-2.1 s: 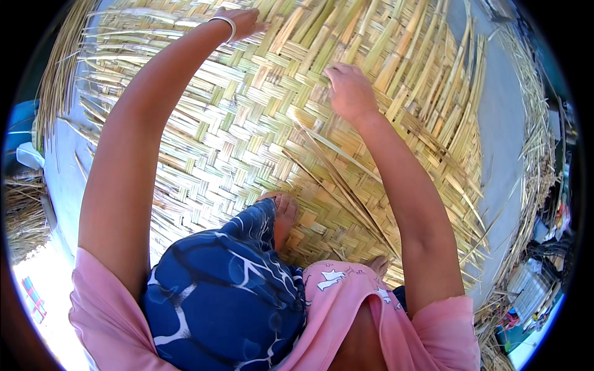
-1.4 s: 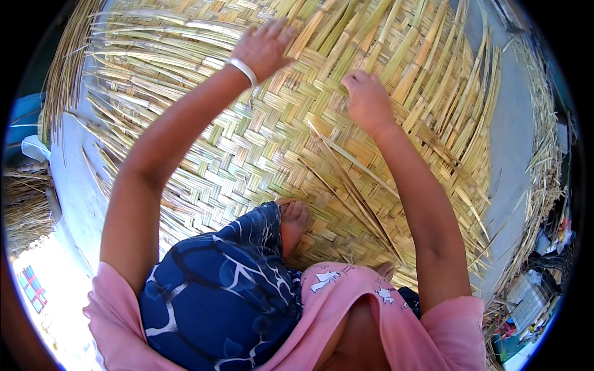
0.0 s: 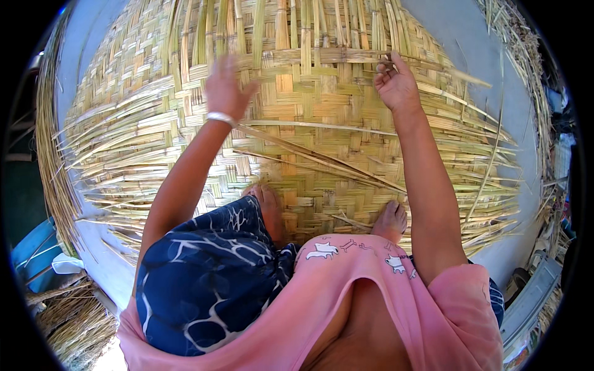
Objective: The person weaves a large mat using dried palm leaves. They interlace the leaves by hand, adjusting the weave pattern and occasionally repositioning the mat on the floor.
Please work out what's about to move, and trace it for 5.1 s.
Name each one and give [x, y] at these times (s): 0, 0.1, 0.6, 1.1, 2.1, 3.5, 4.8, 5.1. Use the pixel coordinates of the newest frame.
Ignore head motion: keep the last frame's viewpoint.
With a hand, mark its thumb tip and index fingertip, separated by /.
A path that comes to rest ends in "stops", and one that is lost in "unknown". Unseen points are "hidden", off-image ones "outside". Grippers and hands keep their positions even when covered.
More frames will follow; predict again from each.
flat dried palm strip: [376, 58] [378, 55] [398, 72] [426, 72] [410, 82] [410, 79] hidden hidden
left hand: [259, 81]/[235, 53] [279, 81]/[265, 48] [284, 85]/[285, 54] [356, 68]/[362, 56] [349, 48]/[337, 45] [368, 34]/[356, 49] [380, 68]/[379, 66] [374, 66]/[375, 53]
right hand: [395, 55]/[389, 56] [378, 48]/[375, 52] [366, 60]/[361, 63] [418, 61]/[405, 56] [392, 41]/[394, 43] [404, 16]/[388, 28] [391, 15]/[377, 14] [400, 18]/[390, 16]

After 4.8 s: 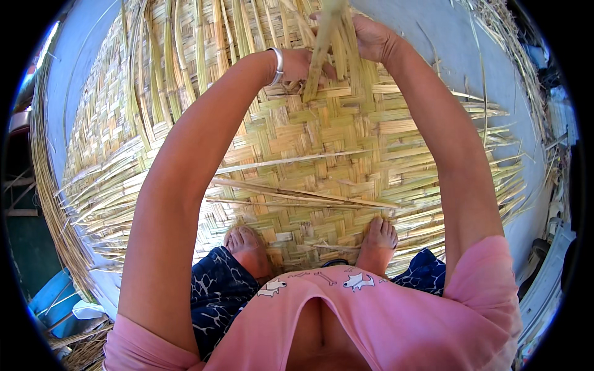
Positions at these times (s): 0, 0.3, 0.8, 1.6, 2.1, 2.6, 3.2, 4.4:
flat dried palm strip: hidden hidden [364, 60] [379, 74] [384, 78] [358, 83] hidden hidden
wide tan dried palm strip: [297, 194] [297, 194] [297, 194] [297, 194] [297, 194] [297, 194] [297, 199] [343, 229]
left hand: [330, 84]/[332, 80] [324, 82]/[326, 66] [316, 70]/[307, 67] [323, 104]/[315, 78] [320, 108]/[317, 86] [332, 147]/[331, 124] [320, 186]/[320, 182] [301, 173]/[318, 181]
right hand: [325, 21]/[313, 24] [340, 20]/[330, 21] [373, 50]/[371, 52] [376, 68]/[377, 70] [387, 73]/[387, 75] [489, 79]/[489, 76] [389, 232]/[386, 231] [346, 166]/[340, 164]

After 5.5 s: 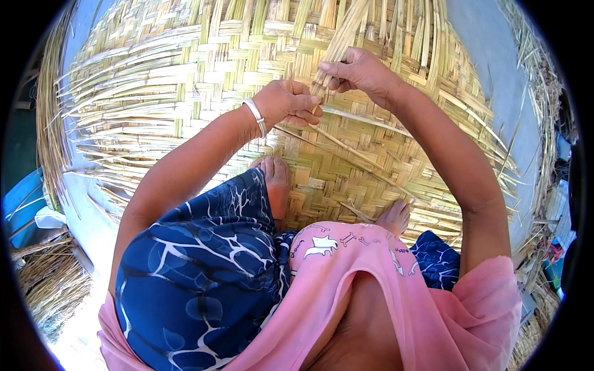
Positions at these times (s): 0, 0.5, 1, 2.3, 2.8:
wide tan dried palm strip: [346, 33] [353, 11] outside outside outside
left hand: [320, 96]/[319, 103] [303, 81]/[302, 88] [288, 66]/[287, 85] [306, 9]/[301, 13] [296, 10]/[292, 12]
right hand: [319, 65]/[327, 70] [316, 49]/[318, 57] [325, 9]/[329, 17] [311, 12]/[317, 17] [313, 13]/[317, 18]

